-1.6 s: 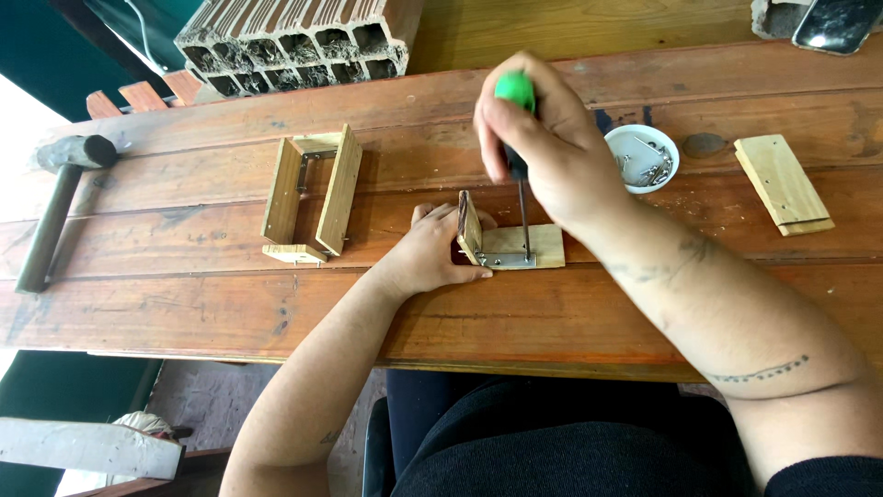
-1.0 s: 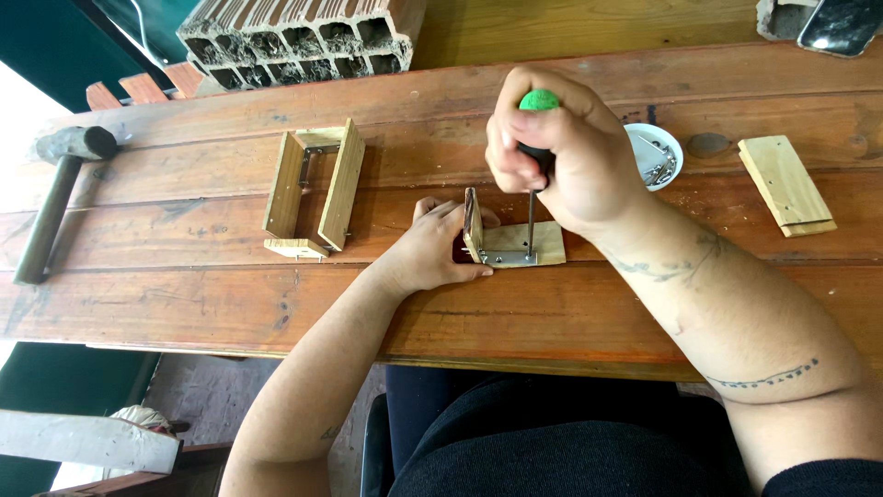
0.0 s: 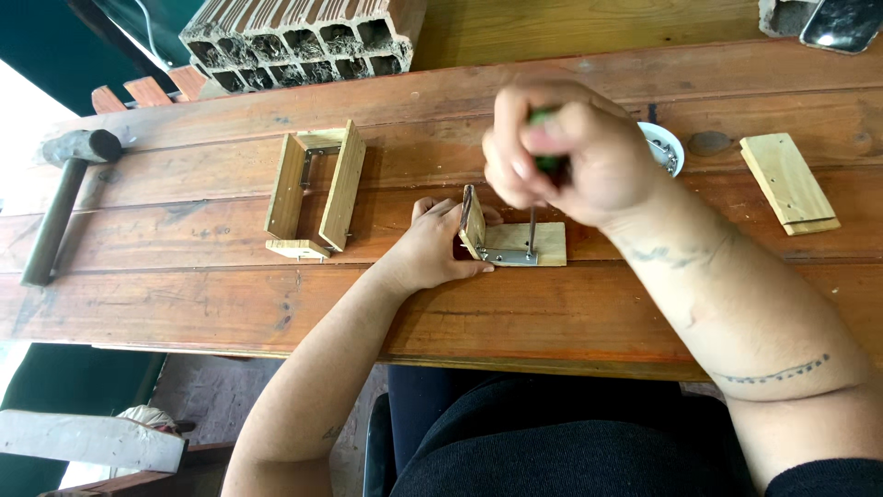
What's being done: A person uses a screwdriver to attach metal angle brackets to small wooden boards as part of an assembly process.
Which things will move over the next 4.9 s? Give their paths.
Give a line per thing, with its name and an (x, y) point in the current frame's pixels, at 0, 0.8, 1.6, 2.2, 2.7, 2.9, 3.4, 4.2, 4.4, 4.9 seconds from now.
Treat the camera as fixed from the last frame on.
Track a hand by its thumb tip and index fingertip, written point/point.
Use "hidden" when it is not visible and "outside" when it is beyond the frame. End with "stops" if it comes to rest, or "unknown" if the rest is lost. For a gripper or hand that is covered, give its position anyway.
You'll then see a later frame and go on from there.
green and black screwdriver: (539, 179) (541, 169) (549, 170) (538, 174) (551, 189) (573, 186) (543, 167) (548, 139) (543, 154) (540, 173)
right hand: (523, 139)/(527, 174) (532, 74)/(532, 114) (550, 59)/(541, 107) (538, 65)/(534, 73) (529, 89)/(531, 148) (554, 114)/(526, 144) (514, 86)/(520, 114) (538, 46)/(526, 66) (523, 56)/(531, 87) (527, 61)/(502, 151)

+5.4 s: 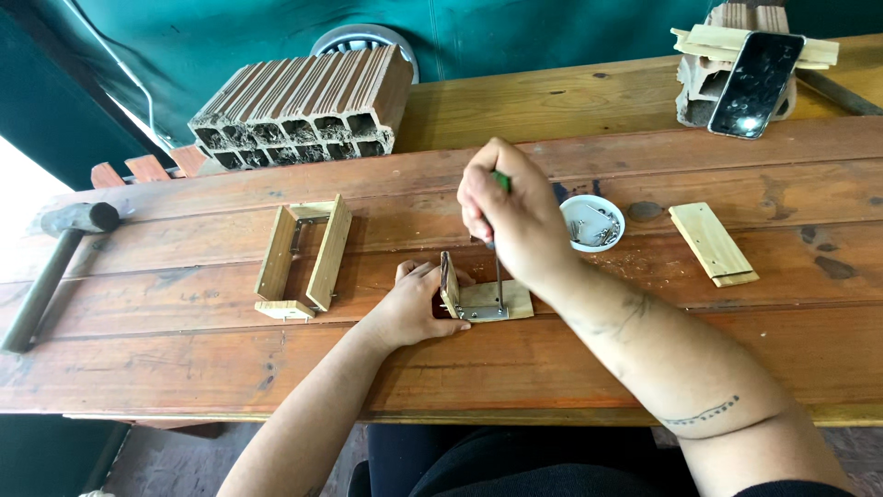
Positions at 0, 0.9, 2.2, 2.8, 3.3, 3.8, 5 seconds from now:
green and black screwdriver: (495, 237) (498, 235) (496, 216) (508, 247) (506, 233) (498, 227) (494, 260)
right hand: (478, 167)/(472, 196) (474, 160)/(477, 195) (470, 156)/(474, 162) (505, 190)/(509, 224) (490, 159)/(498, 189) (475, 157)/(470, 184) (476, 196)/(469, 254)

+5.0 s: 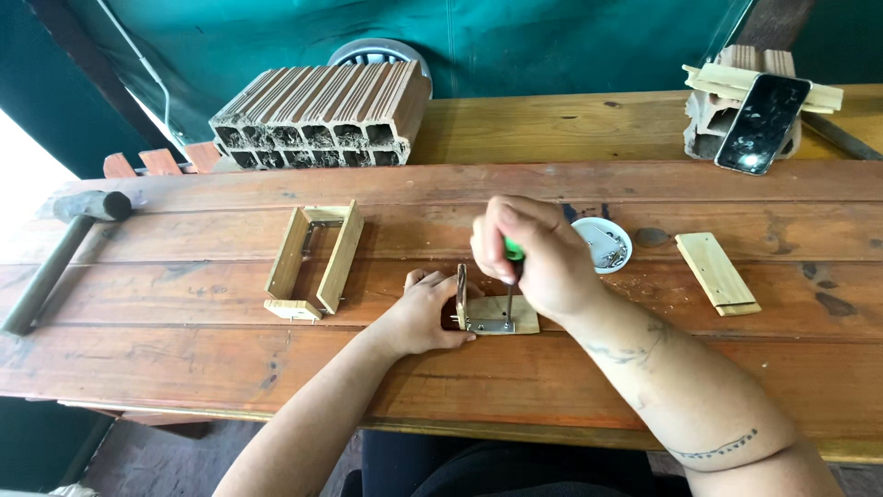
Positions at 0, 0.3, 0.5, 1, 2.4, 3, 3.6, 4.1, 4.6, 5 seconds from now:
green and black screwdriver: (513, 269) (512, 261) (519, 242) (529, 274) (516, 266) (525, 240) (539, 244) (521, 249) (539, 243) (533, 248)
right hand: (501, 206)/(490, 262) (502, 200)/(483, 221) (509, 175)/(495, 189) (540, 240)/(526, 260) (509, 189)/(511, 223) (525, 158)/(515, 186) (533, 197)/(533, 214) (526, 188)/(508, 199) (552, 182)/(541, 222) (550, 177)/(530, 203)

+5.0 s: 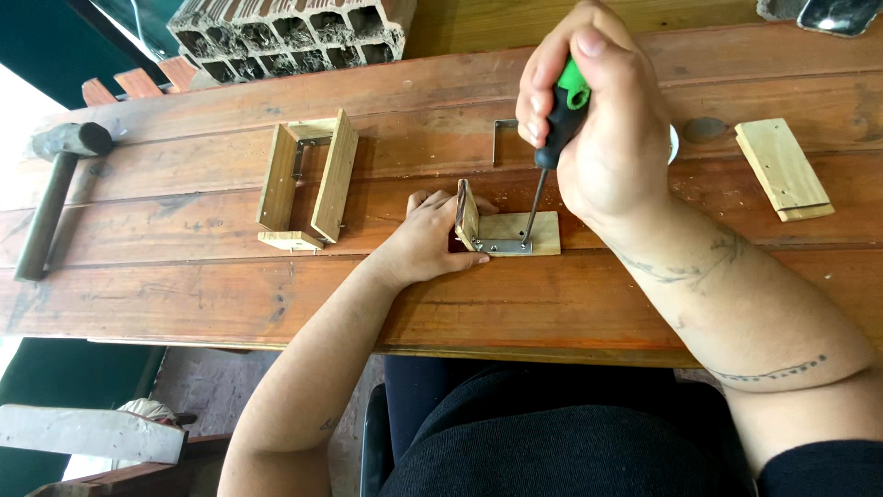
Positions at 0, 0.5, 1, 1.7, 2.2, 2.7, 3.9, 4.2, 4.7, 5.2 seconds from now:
green and black screwdriver: (552, 146) (546, 133) (544, 155) (523, 142) (545, 137) (532, 142) (529, 143) (539, 141) stops
right hand: (578, 38)/(549, 83) (531, 28)/(531, 68) (528, 87)/(523, 104) (521, 52)/(522, 57) (569, 32)/(533, 65) (540, 47)/(550, 48) (559, 60)/(501, 80) (533, 87)/(554, 69) (550, 62)/(544, 63) (530, 82)/(551, 65)

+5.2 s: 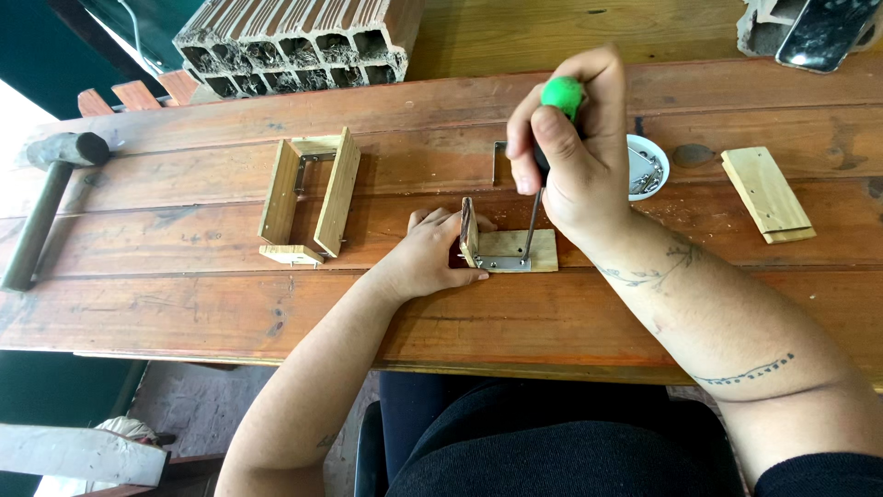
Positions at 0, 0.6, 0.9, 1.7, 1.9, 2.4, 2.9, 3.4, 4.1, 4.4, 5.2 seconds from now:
green and black screwdriver: (545, 163) (549, 170) (558, 160) (493, 190) (503, 213) (523, 206) stops
small metal screw: (523, 261) (523, 257) (524, 260) (524, 260) (524, 260) (522, 260) (520, 260) (526, 259) (618, 166) hidden hidden
right hand: (543, 110)/(561, 95) (532, 120)/(559, 99) (567, 101)/(566, 90) (476, 200)/(468, 176) (486, 206)/(481, 188) (524, 264)/(527, 260) (529, 258)/(525, 257) (536, 264)/(537, 256) (629, 174)/(630, 165) (581, 226)/(584, 215) (540, 279)/(523, 224)

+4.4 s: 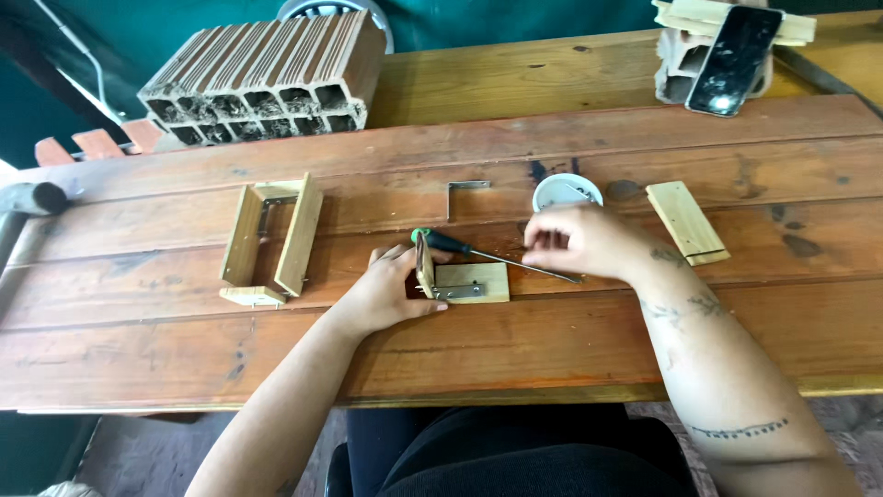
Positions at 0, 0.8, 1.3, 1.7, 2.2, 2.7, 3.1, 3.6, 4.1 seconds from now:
wooden board with metal angle bracket: (425, 268) (425, 269) (419, 265) (419, 262) (414, 255) (417, 250) (422, 253) (420, 251) (436, 246)
small wooden board with drilled holes: (472, 283) (468, 286) (492, 293) (532, 294) (663, 224) (704, 200) (687, 205) (693, 209) (701, 205)
left hand: (445, 312)/(443, 259) (445, 314)/(440, 260) (445, 318)/(433, 271) (441, 316)/(431, 264) (436, 301)/(433, 258) (435, 298)/(432, 264) (439, 300)/(433, 269) (442, 296)/(429, 264) (482, 288)/(467, 249)
right hand: (529, 260)/(531, 249) (494, 311)/(476, 260) (511, 323)/(497, 269) (541, 325)/(535, 274) (647, 253)/(677, 234) (682, 226)/(711, 218) (656, 236)/(701, 222) (662, 237)/(705, 217) (491, 278)/(483, 231)

